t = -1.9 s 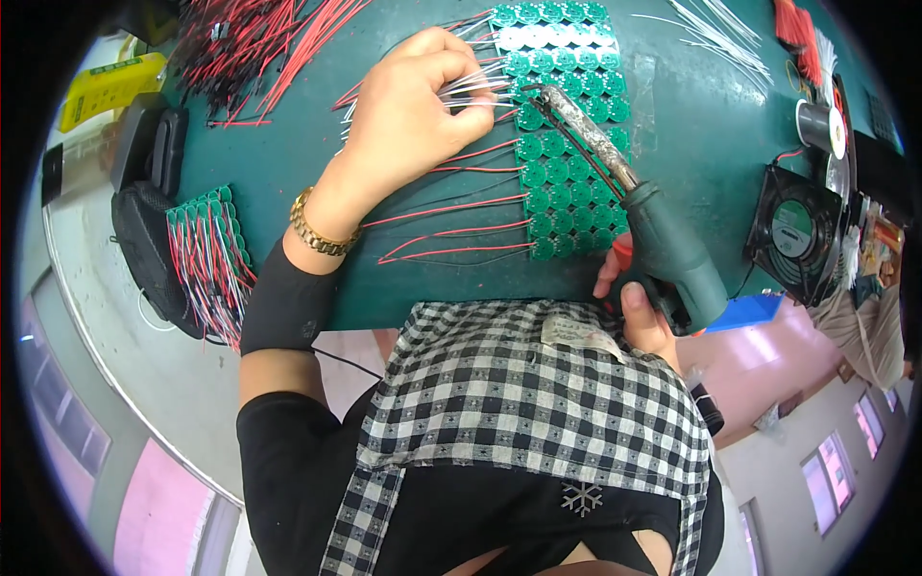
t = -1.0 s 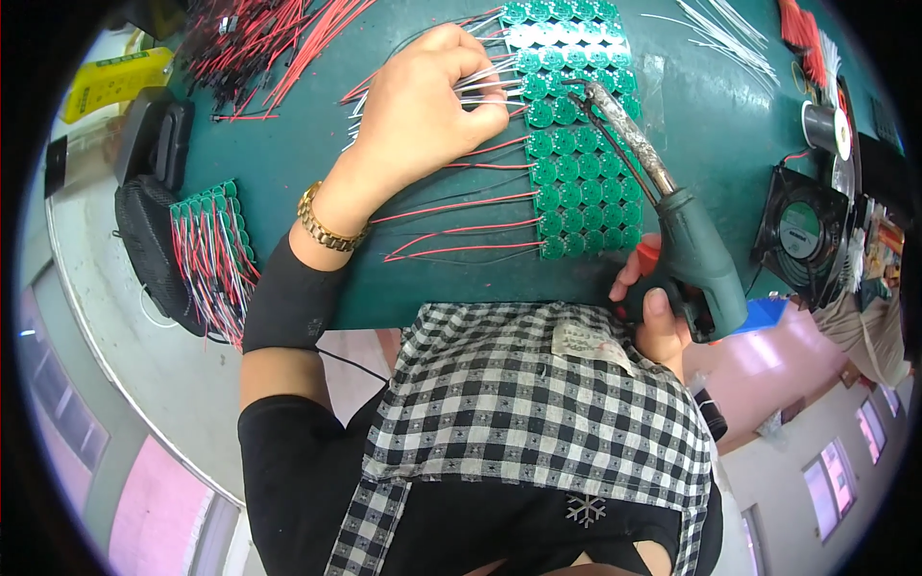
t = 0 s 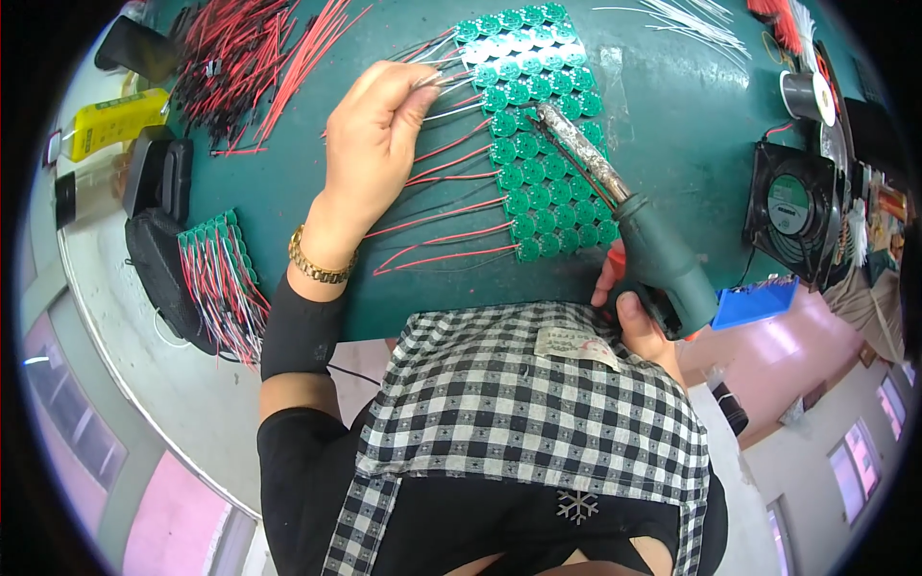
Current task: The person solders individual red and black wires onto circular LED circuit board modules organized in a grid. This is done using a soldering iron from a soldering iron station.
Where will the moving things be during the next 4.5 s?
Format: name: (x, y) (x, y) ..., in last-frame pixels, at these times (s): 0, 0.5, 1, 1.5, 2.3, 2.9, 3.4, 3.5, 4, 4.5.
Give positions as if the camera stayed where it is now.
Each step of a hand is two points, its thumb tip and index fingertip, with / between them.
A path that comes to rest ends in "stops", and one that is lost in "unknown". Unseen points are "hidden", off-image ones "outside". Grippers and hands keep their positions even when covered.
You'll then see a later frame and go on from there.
dark green soldering gun: (654, 251) (647, 260) (634, 257) (649, 258) (630, 260) (615, 256) (643, 271) (641, 285) (655, 299) (647, 276)
bunch of white wires: (426, 82) (447, 141) (448, 144) (447, 140) (446, 150) (446, 151) (453, 140) (455, 145) (471, 185) (466, 134)
left hand: (434, 92)/(437, 81) (468, 144)/(465, 134) (471, 147)/(463, 138) (468, 145)/(461, 134) (467, 160)/(462, 155) (466, 160)/(460, 155) (470, 154)/(464, 149) (473, 156)/(464, 152) (484, 192)/(478, 181) (501, 157)/(493, 152)
right hand: (613, 295)/(609, 268) (607, 303)/(604, 282) (594, 299)/(590, 289) (606, 308)/(606, 253) (590, 307)/(587, 286) (581, 303)/(576, 290) (605, 323)/(602, 260) (601, 331)/(601, 267) (614, 344)/(616, 278) (602, 322)/(607, 266)

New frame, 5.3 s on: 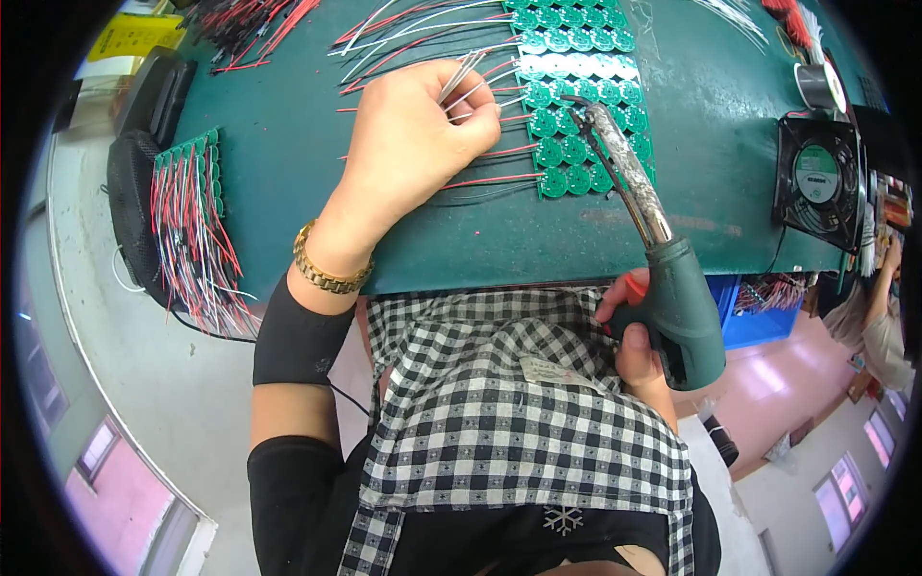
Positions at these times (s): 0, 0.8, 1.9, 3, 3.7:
dark green soldering gun: (680, 288) (680, 304) (641, 293) (647, 304) (669, 305)
bunch of white wires: (454, 86) (450, 103) (451, 144) stops
left hand: (488, 114)/(480, 114) (471, 100)/(468, 90) (477, 137)/(464, 139) stops
right hand: (620, 325)/(621, 282) (626, 345)/(626, 296) (588, 340)/(592, 308) (603, 342)/(595, 302) (622, 350)/(616, 286)

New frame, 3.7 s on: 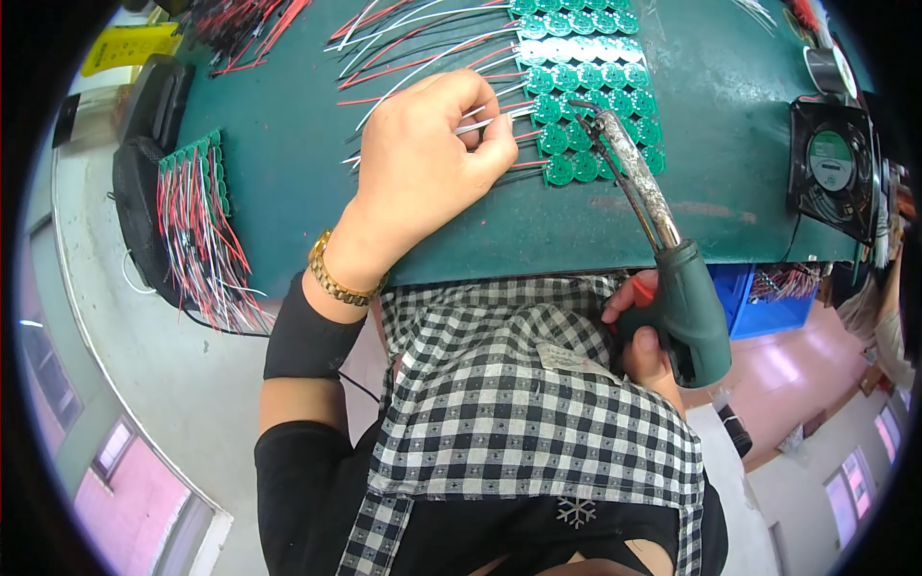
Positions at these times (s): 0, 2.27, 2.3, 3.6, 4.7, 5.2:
dark green soldering gun: (687, 291) (688, 306) (690, 306) (679, 309) (690, 307) (692, 309)
bunch of white wires: (473, 125) (478, 150) (477, 149) (490, 182) (501, 176) (485, 162)
left hand: (500, 124)/(483, 120) (502, 155)/(490, 146) (500, 156)/(490, 147) (505, 179)/(502, 179) (510, 175)/(504, 172) (499, 144)/(502, 141)
right hand: (640, 335)/(634, 272) (649, 355)/(636, 296) (650, 353)/(635, 296) (634, 347)/(622, 318) (661, 355)/(635, 308) (656, 346)/(639, 314)

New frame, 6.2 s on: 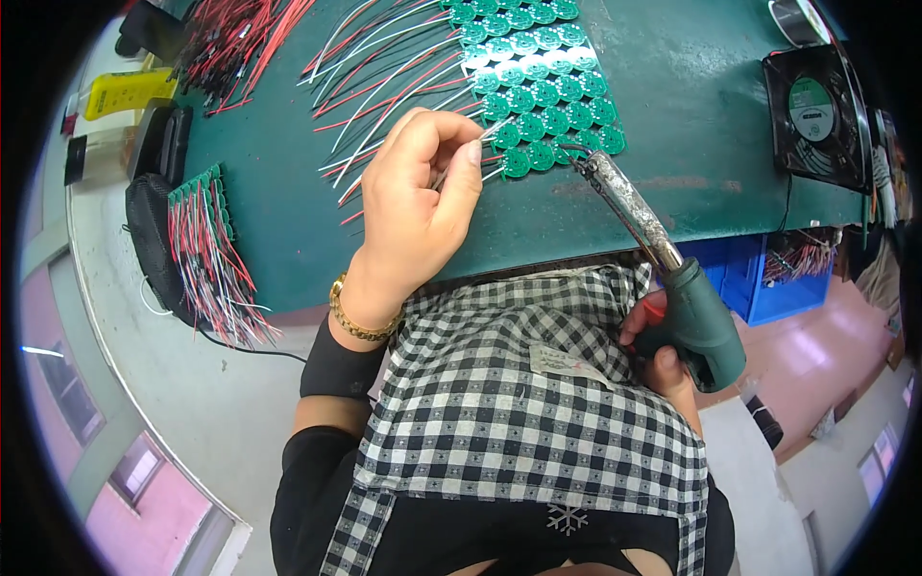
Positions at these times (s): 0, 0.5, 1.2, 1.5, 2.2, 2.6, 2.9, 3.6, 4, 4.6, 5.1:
dark green soldering gun: (697, 304) (684, 307) (669, 305) (692, 315) (685, 300) (671, 299) (678, 303) (679, 300) (682, 299) (708, 298) (671, 284)
bunch of white wires: (449, 164) (473, 176) (462, 180) (464, 185) (474, 169) (472, 170) (470, 173) (472, 168) (448, 201) stops
left hand: (474, 148)/(473, 133) (492, 175)/(482, 173) (487, 173)/(473, 173) (490, 178)/(475, 179) (501, 160)/(484, 160) (501, 160)/(484, 160) (497, 162)/(482, 162) (494, 162)/(480, 162) (366, 134)/(384, 94) (473, 108)/(484, 89) (476, 129)/(474, 124)
right hand: (663, 359)/(641, 293) (646, 352)/(629, 312) (633, 357)/(616, 312) (652, 362)/(637, 301) (642, 354)/(627, 297) (625, 354)/(621, 300) (632, 350)/(617, 304) (641, 352)/(628, 293) (646, 345)/(623, 313) (665, 348)/(651, 277) (621, 336)/(609, 294)

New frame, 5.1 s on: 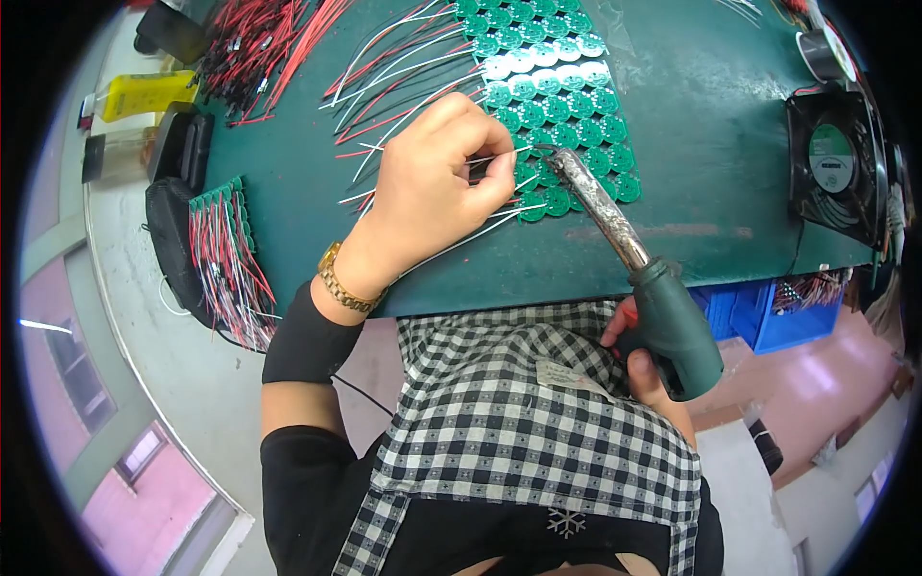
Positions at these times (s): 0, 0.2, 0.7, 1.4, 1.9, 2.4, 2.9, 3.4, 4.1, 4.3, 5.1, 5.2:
dark green soldering gun: (670, 305) (663, 305) (688, 315) (764, 315) (795, 294) (781, 297) (769, 303) (815, 189) (696, 81) (691, 99) (704, 108) (718, 113)
bunch of white wires: hidden hidden hidden hidden outside outside outside outside (455, 7) stops
left hand: (501, 158)/(499, 154) (500, 163)/(495, 159) (500, 164)/(495, 163) (466, 163)/(474, 146) outside outside (653, 18)/(652, 10) outside (474, 4)/(467, 0) stops
right hand: (623, 351)/(614, 313) (622, 343)/(610, 308) (641, 364)/(630, 298) (722, 358)/(730, 286) (764, 340)/(763, 271) (745, 344)/(744, 275) (732, 350)/(730, 282) (783, 268)/(760, 184) (635, 129)/(642, 102) (625, 139)/(628, 167) (633, 156)/(651, 129) (646, 156)/(665, 133)

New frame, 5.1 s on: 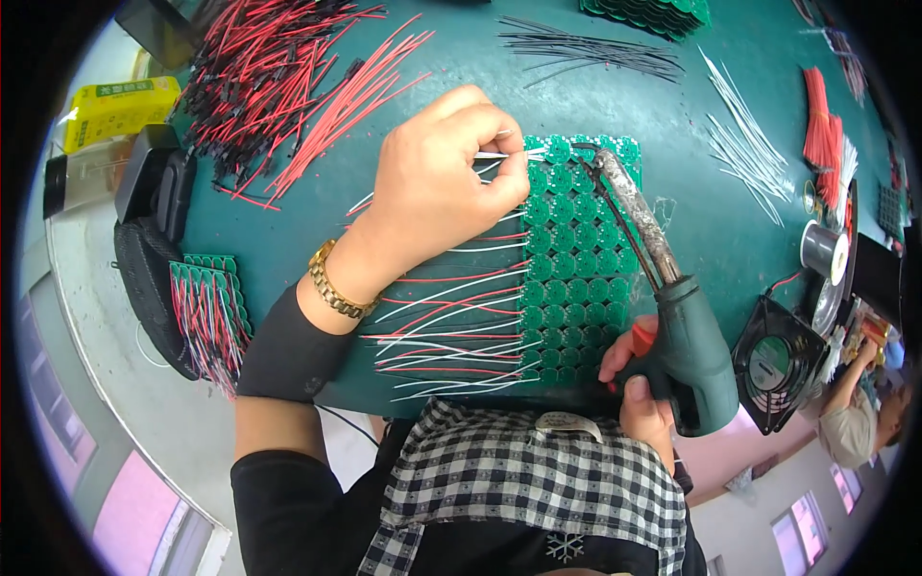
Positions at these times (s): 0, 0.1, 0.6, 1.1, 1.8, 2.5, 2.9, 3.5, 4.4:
dark green soldering gun: (690, 328) (698, 336) (702, 357) (672, 346) (688, 352) (714, 350) (703, 357) (665, 358) (677, 363)
bunch of white wires: (493, 157) (493, 158) (492, 184) (495, 183) (505, 176) (516, 170) (538, 179) (506, 226) (501, 227)
left hand: (512, 157)/(507, 152) (512, 158)/(507, 154) (528, 187)/(515, 183) (524, 188)/(515, 184) (529, 188)/(518, 181) (532, 174)/(529, 164) (527, 173)/(534, 169) (523, 225)/(518, 223) (519, 223)/(512, 224)
right hand: (625, 385)/(641, 312) (634, 389)/(651, 316) (637, 414)/(651, 335) (615, 401)/(619, 350) (628, 407)/(636, 337) (659, 402)/(662, 340) (651, 412)/(654, 341) (613, 411)/(614, 363) (623, 412)/(632, 345)

